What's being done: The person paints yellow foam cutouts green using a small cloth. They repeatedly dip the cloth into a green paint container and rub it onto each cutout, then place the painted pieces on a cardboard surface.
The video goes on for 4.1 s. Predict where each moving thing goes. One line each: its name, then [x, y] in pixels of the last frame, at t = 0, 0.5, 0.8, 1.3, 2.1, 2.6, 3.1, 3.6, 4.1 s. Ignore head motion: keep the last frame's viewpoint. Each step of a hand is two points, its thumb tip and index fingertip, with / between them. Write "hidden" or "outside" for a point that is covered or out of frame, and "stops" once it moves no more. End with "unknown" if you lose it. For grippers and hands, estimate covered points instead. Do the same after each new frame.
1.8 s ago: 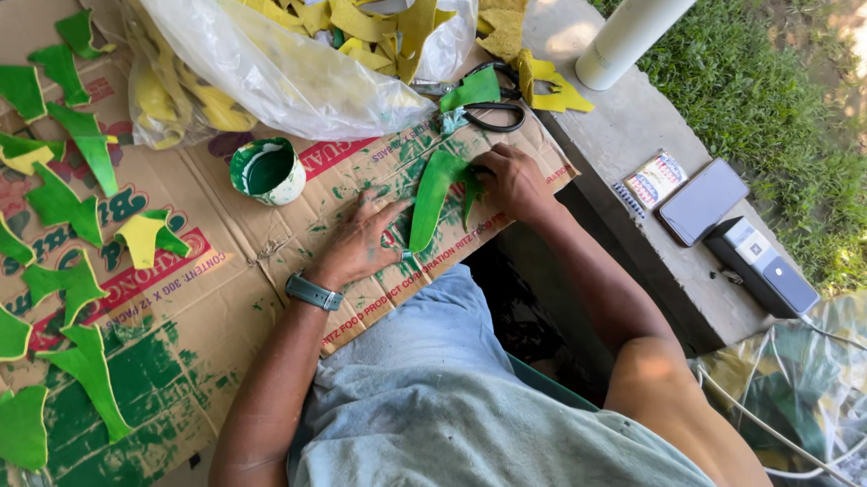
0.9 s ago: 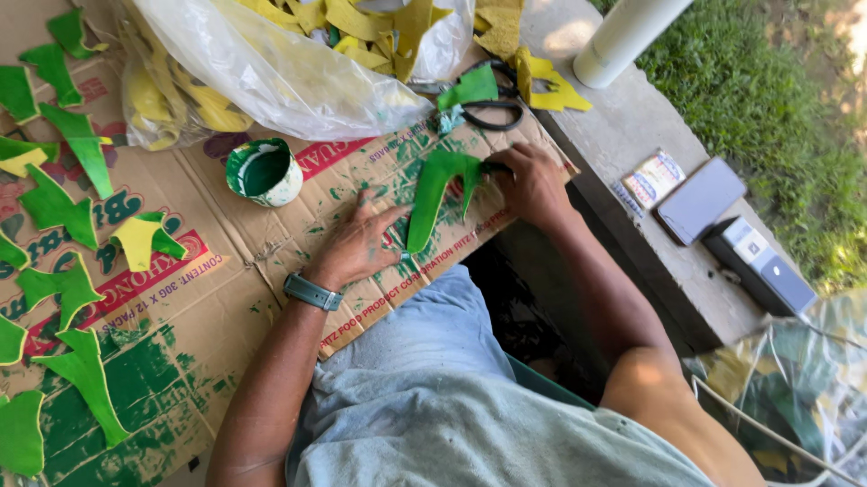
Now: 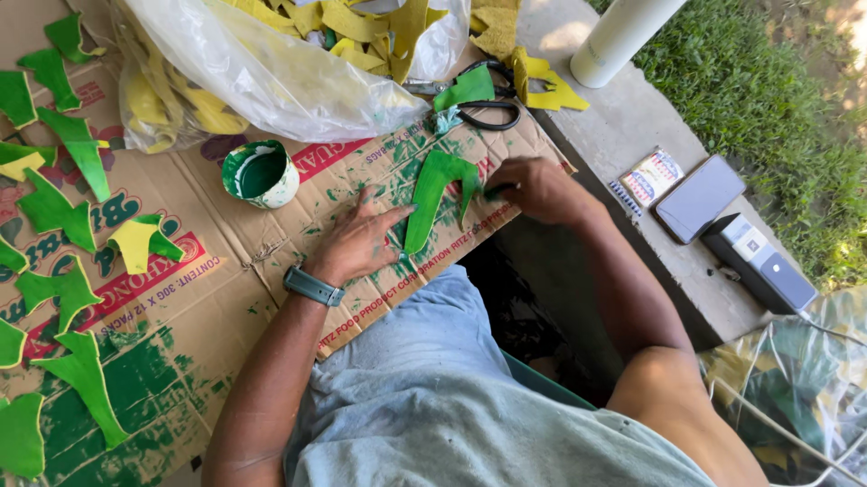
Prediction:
small paint-soaked cloth: [496, 192] [469, 179] [469, 235] [467, 166] [415, 199] [415, 205] [432, 182] [489, 170] [466, 152]
U-shaped green foam cutout: [436, 188] [434, 188] [436, 188] [434, 190] [432, 181] [438, 175] [425, 195] [444, 175] [381, 182]
left hand: [394, 258]/[409, 202] [394, 259]/[411, 204] [395, 261]/[411, 203] [394, 261]/[411, 204] [396, 255]/[383, 186] [395, 253]/[382, 184] [396, 254]/[382, 187] [440, 227]/[413, 170] [360, 228]/[333, 182]
right hand: [496, 194]/[482, 185] [477, 179]/[466, 165] [482, 242]/[469, 233] [475, 165]/[467, 158] [427, 207]/[412, 193] [424, 212]/[411, 200] [435, 193]/[428, 180] [491, 179]/[488, 163] [467, 161]/[468, 147]

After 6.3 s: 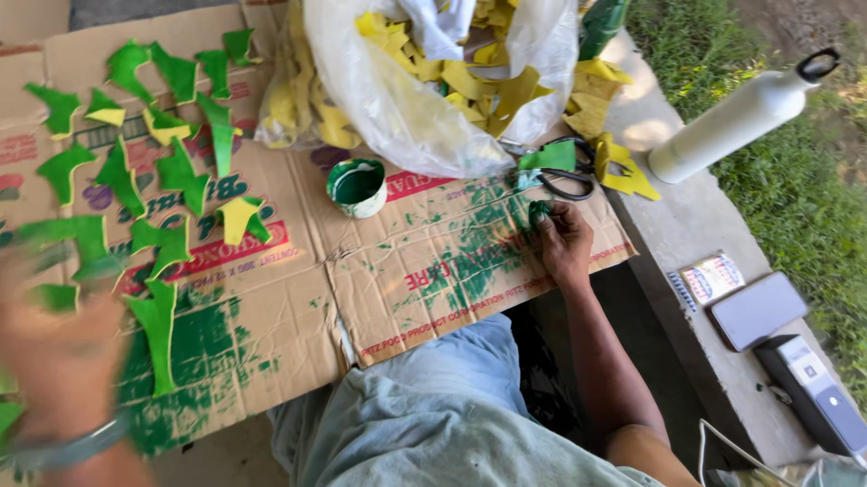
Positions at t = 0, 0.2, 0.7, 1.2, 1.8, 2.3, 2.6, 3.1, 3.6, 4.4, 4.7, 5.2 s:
small paint-soaked cloth: [540, 212] [542, 215] [534, 228] [588, 215] [499, 203] [568, 174] [646, 180] [591, 198] [462, 221] [354, 173] [354, 172] [503, 229]
short foam strip cutout: hidden hidden hidden [535, 229] [510, 274] [523, 229] [542, 385] [492, 264] [485, 281] [505, 218] [506, 218] [495, 240]
left hand: [178, 257]/[129, 222] [424, 156]/[419, 115] [475, 97]/[475, 85] [547, 197]/[536, 189] [489, 306]/[498, 280] [510, 261]/[504, 235] [506, 355]/[515, 347] [459, 254]/[478, 247] [473, 324]/[478, 294] [472, 274]/[476, 270] [472, 275]/[479, 265] [464, 287]/[477, 270]
right hand: [540, 217]/[541, 208] [544, 217]/[545, 210] [534, 231]/[537, 222] [590, 215]/[592, 211] [497, 208]/[499, 202] [573, 175]/[575, 170] [649, 174]/[652, 173] [600, 190]/[603, 187] [465, 219]/[465, 214] [364, 168]/[364, 172] [361, 175]/[356, 168] [509, 230]/[501, 218]

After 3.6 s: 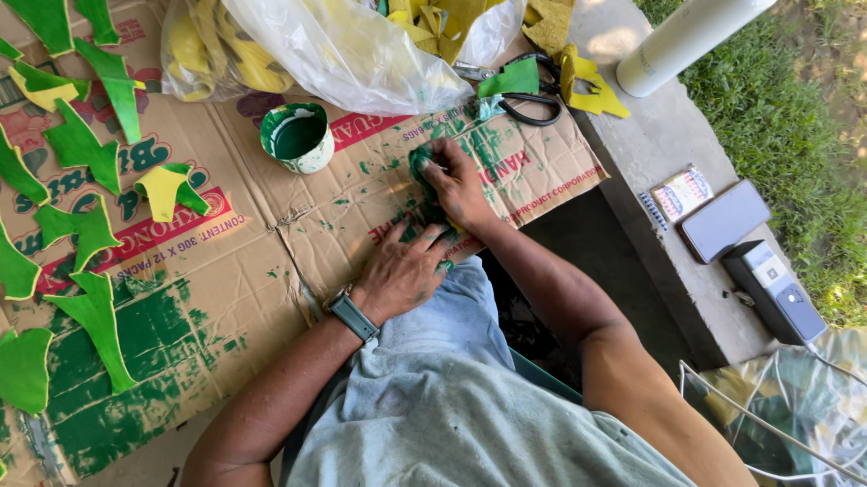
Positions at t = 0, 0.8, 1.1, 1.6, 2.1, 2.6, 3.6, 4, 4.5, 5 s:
small paint-soaked cloth: [423, 161] [293, 118] [292, 117] [466, 165] [450, 180] [453, 195] [475, 173] [443, 199] [439, 219] [439, 216]
short foam strip cutout: [454, 223] [468, 152] [469, 153] [460, 178] [451, 188] [477, 149] [466, 159] [446, 218] [456, 184] [461, 179]
left hand: [446, 269]/[447, 237] [440, 217]/[443, 212] [439, 219]/[446, 206] [432, 232]/[444, 212] [431, 229]/[436, 210] [424, 211]/[421, 190] [456, 205]/[456, 199] [425, 236]/[439, 227] [419, 228]/[434, 180] [408, 203]/[445, 189]
right hand: [425, 159]/[425, 152] [303, 112]/[304, 116] [301, 120]/[294, 112] [473, 165]/[464, 153] [460, 186]/[450, 170] [467, 199]/[459, 188] [472, 183]/[466, 169] [449, 188]/[442, 177] [455, 220]/[446, 204] [456, 221]/[447, 207]

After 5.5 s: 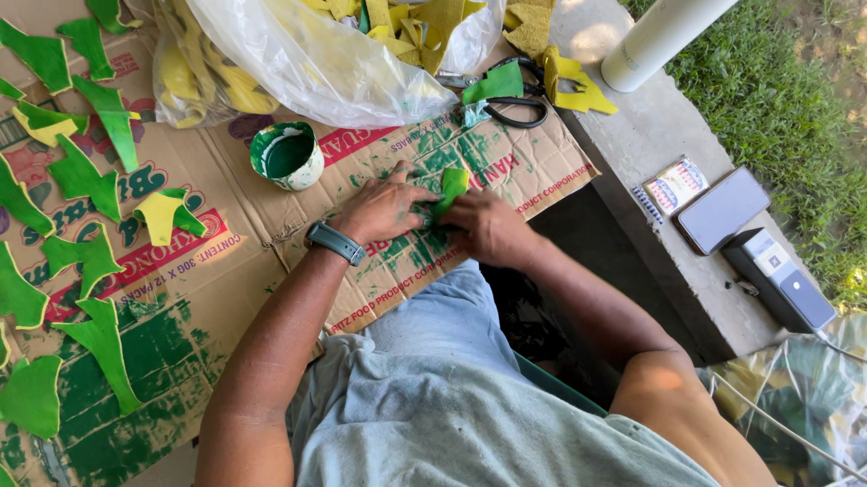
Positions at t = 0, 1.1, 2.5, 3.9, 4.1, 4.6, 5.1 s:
small paint-soaked cloth: [442, 225] [443, 208] [455, 212] [443, 211] [463, 283] [442, 206] [467, 148]
left hand: [420, 224]/[439, 197] [413, 219]/[440, 186] [419, 210]/[439, 170] [412, 220]/[439, 167] [420, 237]/[440, 171] [427, 219]/[427, 149] [427, 222]/[432, 162]
right hand: [455, 227]/[446, 211] [452, 224]/[443, 209] [464, 203]/[458, 191] [450, 225]/[442, 211] [467, 282]/[456, 272] [449, 208]/[442, 194] [470, 156]/[465, 142]

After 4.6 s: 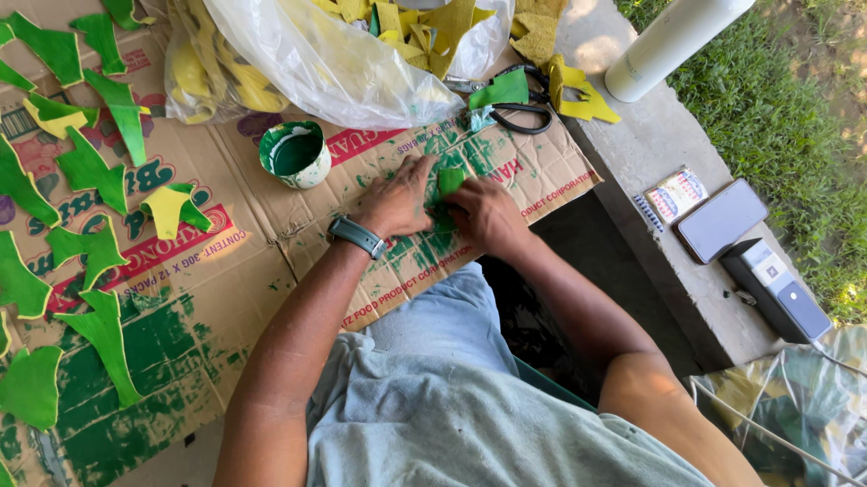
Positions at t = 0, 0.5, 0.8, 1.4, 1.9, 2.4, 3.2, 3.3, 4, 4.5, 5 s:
small paint-soaked cloth: [446, 210] [471, 153] [447, 218] [459, 277] [462, 233] [473, 226] [404, 237] [406, 235] [478, 163] [479, 156] [457, 151]
short foam strip cutout: [451, 184] [449, 200] [449, 191] [448, 204] [383, 197] [350, 231] [422, 199] [422, 199] [421, 213] [403, 196] outside
left hand: [430, 222]/[432, 153] [430, 225]/[436, 166] [418, 233]/[435, 172] [433, 207]/[424, 166] [366, 216]/[349, 175] [326, 247]/[313, 207] [391, 282]/[396, 260] [392, 286]/[397, 259] [410, 255]/[401, 215] [393, 234]/[379, 184] outside
right hand: [452, 212]/[446, 197] [474, 160]/[470, 146] [455, 224]/[447, 212] [466, 285]/[454, 274] [473, 234]/[462, 226] [479, 225]/[469, 216] [419, 245]/[408, 230] [419, 245]/[410, 231] [480, 167]/[483, 157] [484, 162]/[488, 156] [464, 159]/[469, 153]

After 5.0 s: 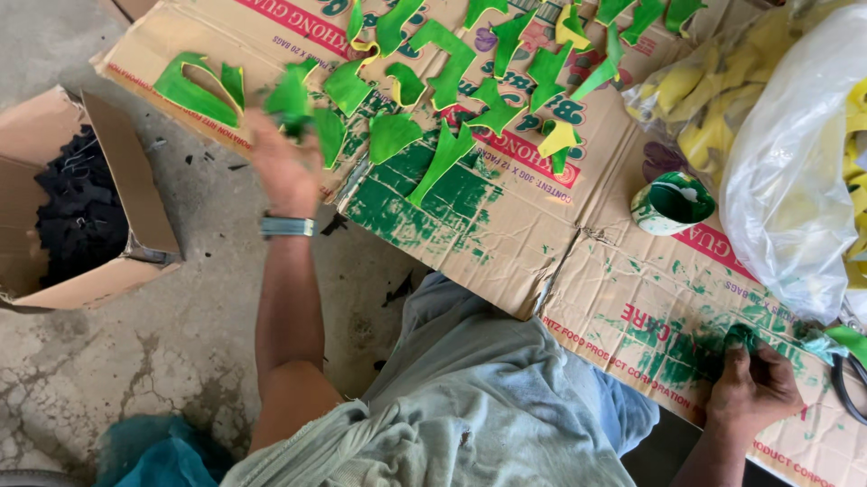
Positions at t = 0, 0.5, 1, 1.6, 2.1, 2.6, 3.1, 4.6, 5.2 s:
small paint-soaked cloth: [740, 340] [734, 339] [730, 353] [713, 354] [710, 357] [794, 400] [763, 336] [820, 398] [821, 415]
short foam strip cutout: [289, 101] [262, 136] hidden hidden hidden hidden hidden hidden hidden
thin hooked yellow foam cutout: hidden hidden hidden hidden hidden [736, 349] [681, 378] [704, 347] [703, 347]
left hand: [309, 122]/[265, 96] [271, 137]/[211, 110] [356, 117]/[343, 86] [837, 200]/[859, 203] [849, 210]/outside [754, 332]/[779, 328] [682, 378]/[697, 351] [663, 354]/[666, 366] [637, 353]/[675, 354]
right hand: [737, 351]/[747, 353] [732, 348]/[740, 351] [726, 361]/[737, 362] [709, 361]/[717, 360] [705, 365]/[716, 364] [796, 403]/[801, 403] [769, 343]/[770, 338] [834, 408]/[837, 400] [823, 417]/[828, 420]

